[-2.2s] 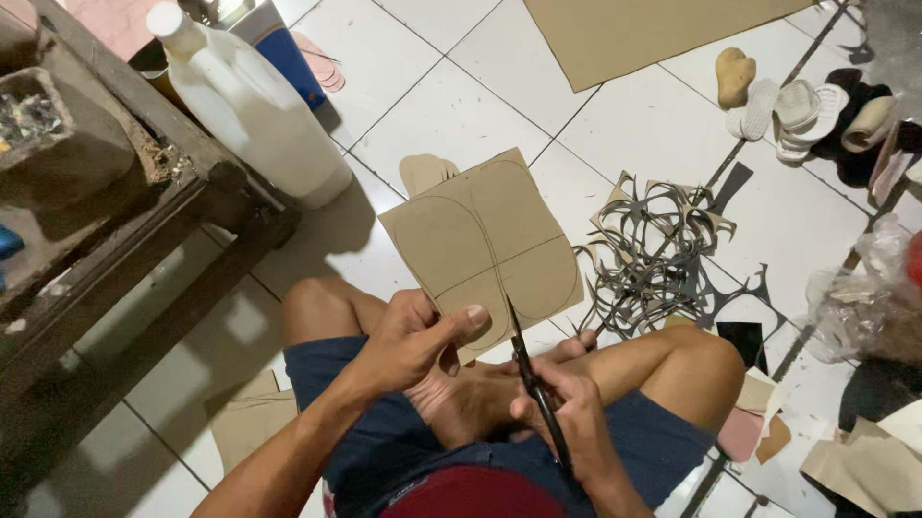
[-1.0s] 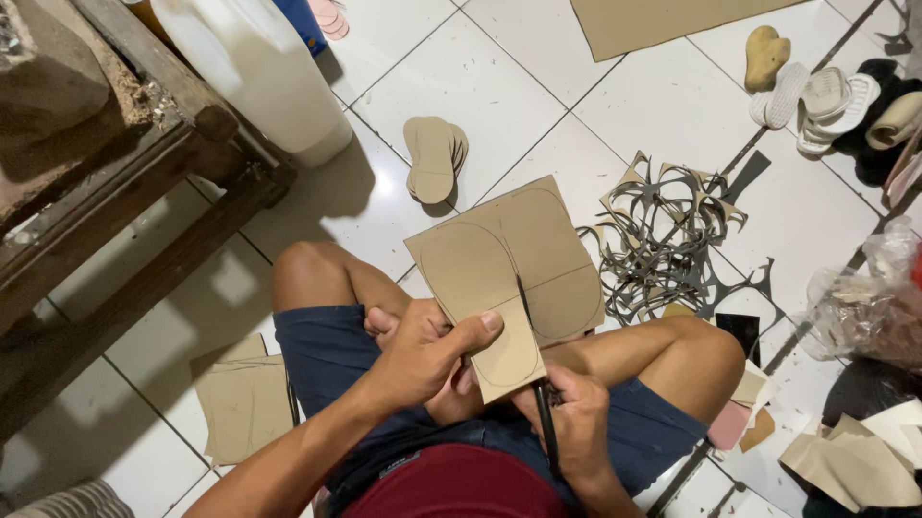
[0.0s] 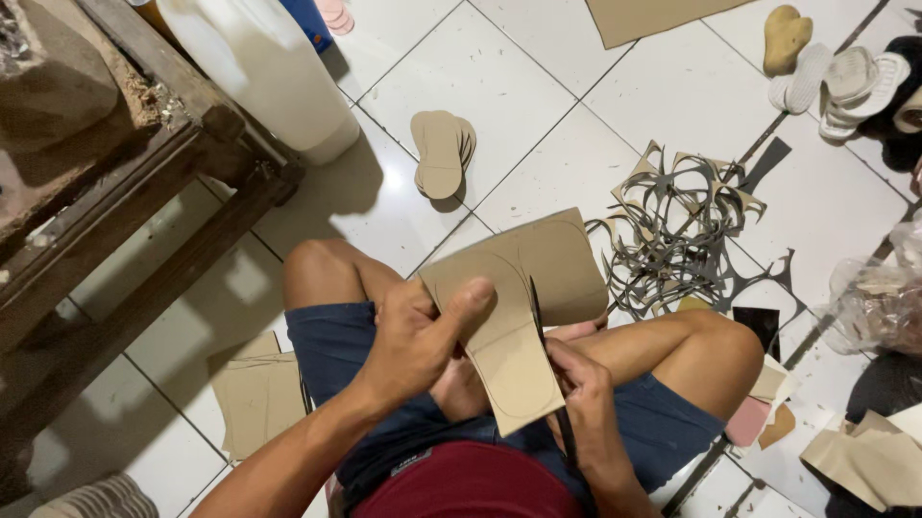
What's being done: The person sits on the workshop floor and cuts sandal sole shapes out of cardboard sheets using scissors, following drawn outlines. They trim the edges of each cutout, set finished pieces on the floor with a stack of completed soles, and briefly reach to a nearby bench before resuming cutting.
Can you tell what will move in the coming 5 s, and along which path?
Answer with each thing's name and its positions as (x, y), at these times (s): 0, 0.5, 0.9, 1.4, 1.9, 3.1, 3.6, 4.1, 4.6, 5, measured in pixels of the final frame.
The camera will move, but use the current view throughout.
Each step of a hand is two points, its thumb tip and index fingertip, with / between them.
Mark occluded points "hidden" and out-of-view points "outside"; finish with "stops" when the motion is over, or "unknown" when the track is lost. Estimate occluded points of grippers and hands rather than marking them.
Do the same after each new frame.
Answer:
black scissors: (552, 374) (547, 377) (543, 378) (538, 379) (536, 383) (541, 377) (543, 386) (539, 383) (524, 386) (527, 383)
tan cardboard sole with grey back: (500, 331) (501, 364) (492, 378) (476, 390) (455, 397) (441, 348) (439, 347) (434, 315) (428, 286) (448, 289)
tan cardboard sole with grey back: (565, 269) (574, 307) (571, 321) (562, 333) (550, 342) hidden hidden hidden hidden hidden
left hand: (481, 296)/(476, 323) (489, 312)/(491, 340) (495, 320)/(490, 350) (497, 332)/(497, 351) (491, 345)/(485, 362) (484, 339)/(500, 344) (484, 341)/(499, 350) (478, 330)/(493, 337) (458, 309)/(464, 294) (442, 297)/(452, 303)
right hand: (532, 379)/(523, 358) (524, 394)/(518, 366) (525, 391)/(522, 376) (515, 398)/(515, 383) (516, 405)/(515, 388) (520, 401)/(508, 360) (535, 415)/(520, 361) (534, 413)/(514, 375) (518, 426)/(500, 397) (520, 411)/(502, 376)

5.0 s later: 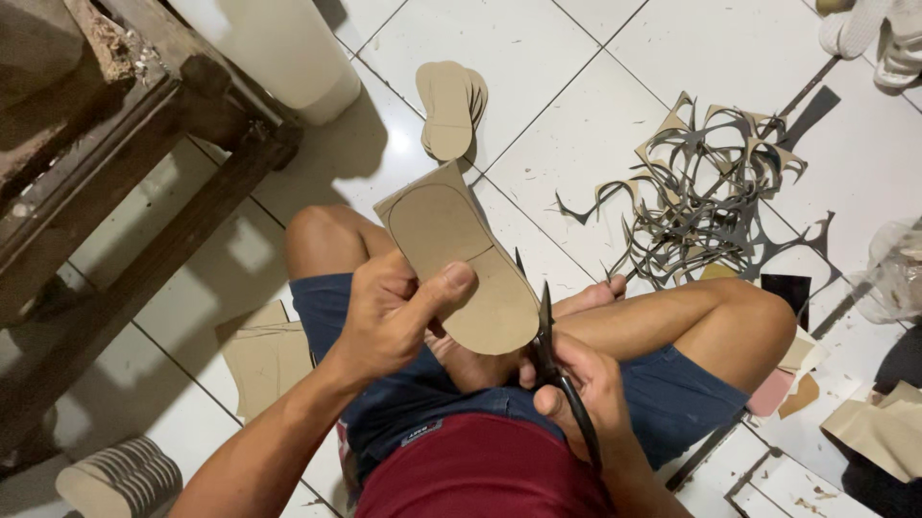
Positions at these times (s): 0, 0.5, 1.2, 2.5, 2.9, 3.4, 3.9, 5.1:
black scissors: (549, 366) (549, 373) (564, 382) (557, 376) (552, 369) (552, 367) (550, 350) (556, 360)
tan cardboard sole with grey back: (461, 262) (481, 284) (505, 321) (509, 383) (489, 390) (475, 390) (449, 328) (440, 311)
left hand: (454, 272)/(465, 278) (475, 287)/(487, 293) (500, 312)/(516, 326) (505, 321)/(526, 315) (500, 326)/(525, 322) (502, 331)/(520, 342) (485, 263)/(497, 268) (496, 307)/(498, 343)
right hand: (542, 399)/(520, 356) (537, 405)/(527, 376) (528, 376)/(535, 365) (529, 372)/(523, 352) (527, 383)/(516, 355) (532, 390)/(521, 352) (525, 381)/(523, 360) (544, 392)/(536, 373)

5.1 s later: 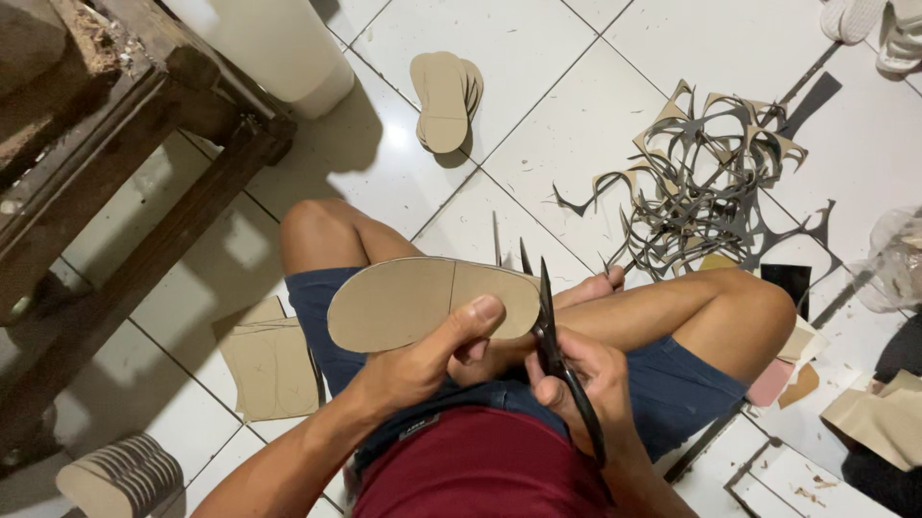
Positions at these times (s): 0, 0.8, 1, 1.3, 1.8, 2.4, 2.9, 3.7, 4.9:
black scissors: (552, 353) (544, 362) (541, 364) (535, 358) (582, 331) (605, 329) (574, 325) (554, 338) (576, 318)
tan cardboard sole with grey back: (432, 304) (431, 283) (431, 278) (428, 271) (469, 297) (539, 305) (511, 279) (504, 271) (438, 96)
left hand: (489, 299)/(492, 335) (488, 309)/(496, 326) (486, 308)/(486, 327) (476, 303)/(460, 323) (487, 301)/(500, 247) (523, 315)/(538, 295) (503, 296)/(514, 287) (488, 280)/(505, 261) (482, 163)/(459, 115)
right hand: (540, 385)/(532, 366) (543, 397)/(515, 358) (540, 403)/(517, 367) (520, 401)/(520, 378) (574, 351)/(544, 347) (554, 341)/(566, 331) (551, 334)/(537, 332) (532, 346)/(533, 349) (554, 322)/(541, 332)

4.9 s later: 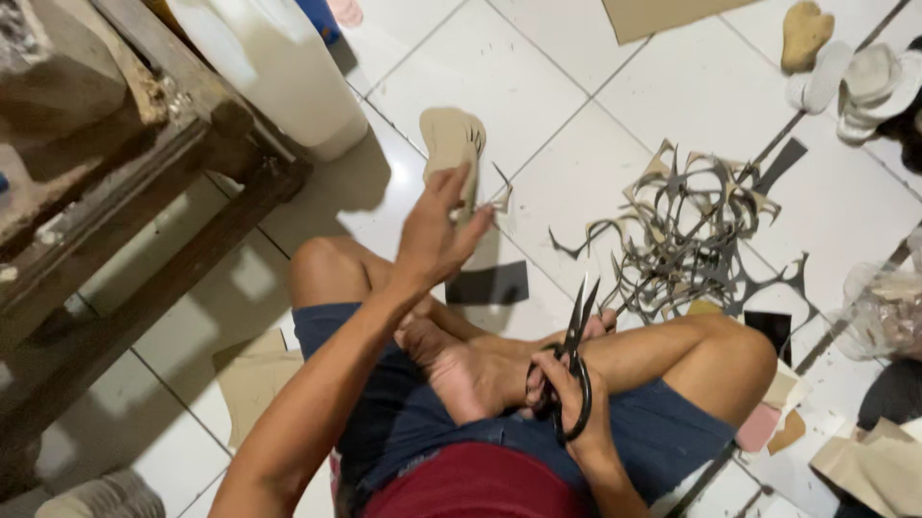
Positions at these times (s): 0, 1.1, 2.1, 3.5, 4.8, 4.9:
black scissors: (569, 357) (665, 365) (706, 464) (772, 383) (596, 398) (596, 398)
tan cardboard sole with grey back: (449, 155) (497, 217) (535, 275) (457, 141) (480, 164) (480, 164)
tan cardboard sole with grey back: (487, 285) (650, 342) (632, 455) (731, 340) (658, 441) (669, 443)
left hand: (486, 214)/(467, 172) (570, 345)/(595, 321) (564, 294)/(568, 276) (503, 181)/(480, 126) (551, 328)/(519, 365) (552, 331)/(526, 367)
right hand: (549, 360)/(536, 370) (636, 367)/(644, 378) (674, 504)/(669, 453) (713, 394)/(725, 383) (568, 374)/(553, 349) (569, 378)/(559, 350)

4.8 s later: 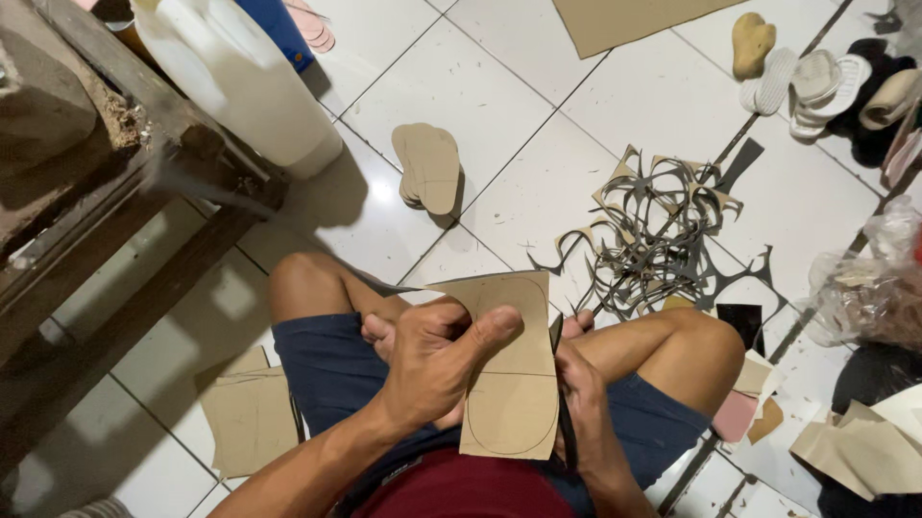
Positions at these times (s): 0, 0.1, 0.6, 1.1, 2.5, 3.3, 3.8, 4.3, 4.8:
black scissors: (560, 388) (561, 389) (552, 391) (544, 384) (543, 366) (543, 372) (546, 378) (539, 384) (533, 388)
tan cardboard sole with grey back: (511, 367) (512, 371) (499, 377) (479, 390) (437, 330) (443, 300) (450, 297) (447, 285) (457, 282)
left hand: (506, 319)/(481, 357) (506, 322)/(487, 359) (503, 318)/(487, 348) (501, 333)/(479, 364) (494, 323)/(509, 336) (485, 309)/(487, 331) (493, 319)/(486, 334) (488, 326)/(474, 339) (467, 293)/(471, 312)
right hand: (533, 367)/(519, 344) (534, 370)/(525, 345) (525, 389)/(524, 376) (520, 396)/(516, 371) (532, 387)/(516, 345) (537, 399)/(511, 364) (545, 405)/(518, 376) (543, 417)/(512, 370) (518, 417)/(515, 400)

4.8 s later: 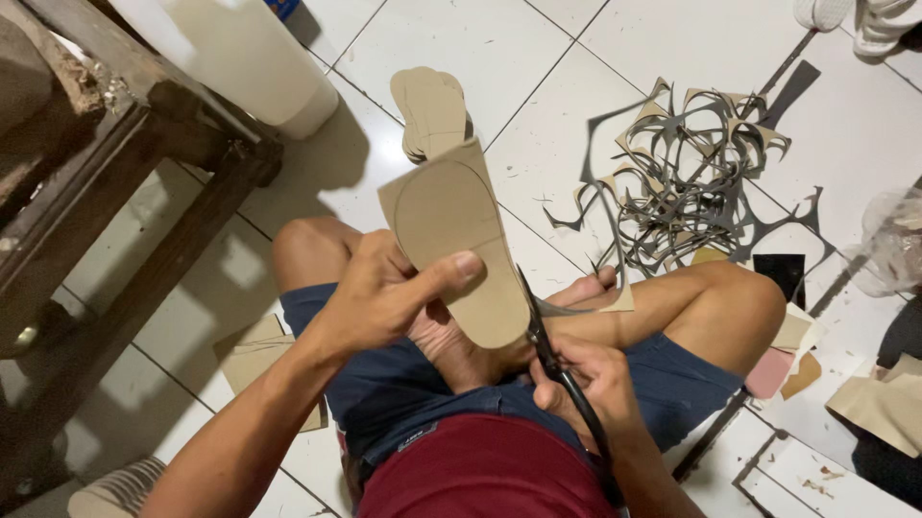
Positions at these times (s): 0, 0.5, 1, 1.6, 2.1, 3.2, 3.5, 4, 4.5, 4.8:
black scissors: (549, 360) (552, 373) (563, 387) (571, 375) (557, 366) (548, 346) (550, 346) (548, 353) (539, 360) (535, 360)
tan cardboard sole with grey back: (458, 248) (472, 277) (483, 310) (515, 361) (499, 378) (445, 307) (446, 317) (434, 300) (421, 297) (422, 298)
left hand: (469, 261)/(476, 280) (481, 284)/(487, 305) (472, 292)/(483, 325) (501, 328)/(517, 332) (498, 330)/(519, 327) (508, 321)/(498, 298) (483, 308)/(501, 308) (476, 297)/(489, 317) (466, 302)/(476, 307) (463, 312)/(475, 312)
right hand: (532, 394)/(530, 371) (517, 384)/(528, 367) (527, 380)/(529, 354) (547, 371)/(538, 355) (534, 380)/(526, 351) (527, 376)/(518, 346) (539, 380)/(524, 334) (539, 385)/(520, 352) (533, 396)/(520, 375) (526, 400)/(522, 381)

